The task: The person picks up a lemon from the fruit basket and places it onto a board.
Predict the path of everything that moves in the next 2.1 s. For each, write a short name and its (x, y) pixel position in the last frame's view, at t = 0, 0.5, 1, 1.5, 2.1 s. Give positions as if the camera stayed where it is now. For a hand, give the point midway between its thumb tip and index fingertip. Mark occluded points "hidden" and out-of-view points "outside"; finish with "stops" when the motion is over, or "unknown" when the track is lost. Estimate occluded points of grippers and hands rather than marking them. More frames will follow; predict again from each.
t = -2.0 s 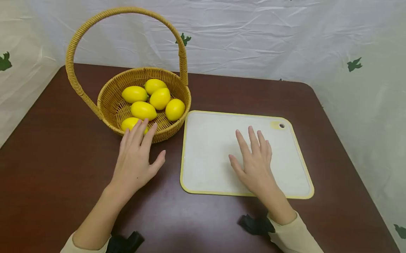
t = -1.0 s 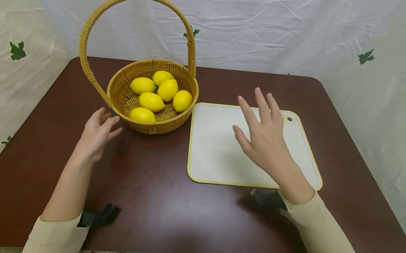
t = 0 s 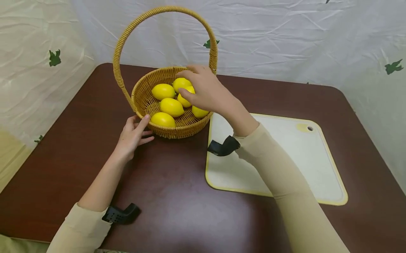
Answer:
right hand: (186, 84) (166, 79) (158, 82) (161, 95) (161, 97)

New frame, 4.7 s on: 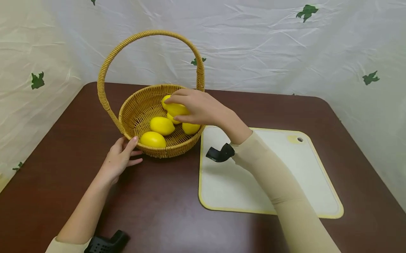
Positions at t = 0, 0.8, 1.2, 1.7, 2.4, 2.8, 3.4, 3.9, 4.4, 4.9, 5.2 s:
yellow lemon: (178, 110) (249, 131) (270, 132) (277, 137) (276, 134) (276, 133) (271, 135) stops
right hand: (178, 113) (241, 132) (261, 133) (269, 135) (265, 133) (264, 132) (261, 128) (254, 128) (224, 123) (180, 106) (165, 99)

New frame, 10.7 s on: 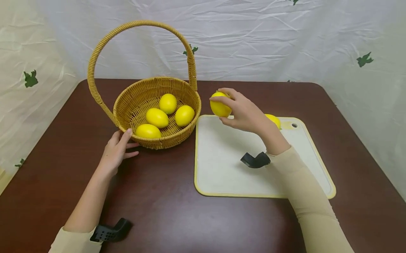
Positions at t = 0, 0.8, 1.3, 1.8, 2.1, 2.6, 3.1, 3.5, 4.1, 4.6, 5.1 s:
yellow lemon: (221, 104) (235, 121) stops
right hand: (223, 111) (238, 126) (236, 125) (234, 123) (234, 121) (234, 120) (234, 120) (223, 114) (179, 98) (162, 91) (164, 97)

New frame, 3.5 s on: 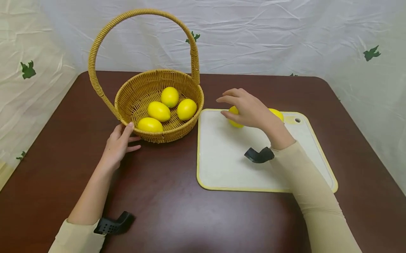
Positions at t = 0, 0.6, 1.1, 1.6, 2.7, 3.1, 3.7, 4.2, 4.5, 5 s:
right hand: (226, 109) (181, 92) (164, 84) (166, 90) (170, 102) (171, 102) (171, 101) (173, 103) (173, 102) (168, 98)

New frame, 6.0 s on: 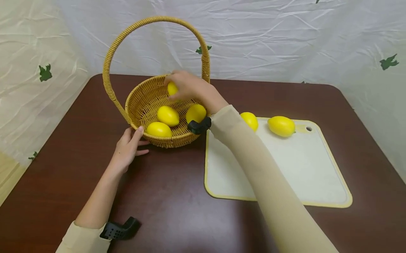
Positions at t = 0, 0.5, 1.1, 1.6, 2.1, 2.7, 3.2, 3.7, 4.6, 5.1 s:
yellow lemon: (176, 89) (184, 88) (191, 98) (206, 102) (218, 110) (226, 114) (226, 119) (225, 121) (225, 123) (225, 125)
right hand: (175, 93) (181, 91) (189, 100) (202, 106) (214, 112) (223, 114) (223, 119) (222, 121) (222, 123) (222, 125)

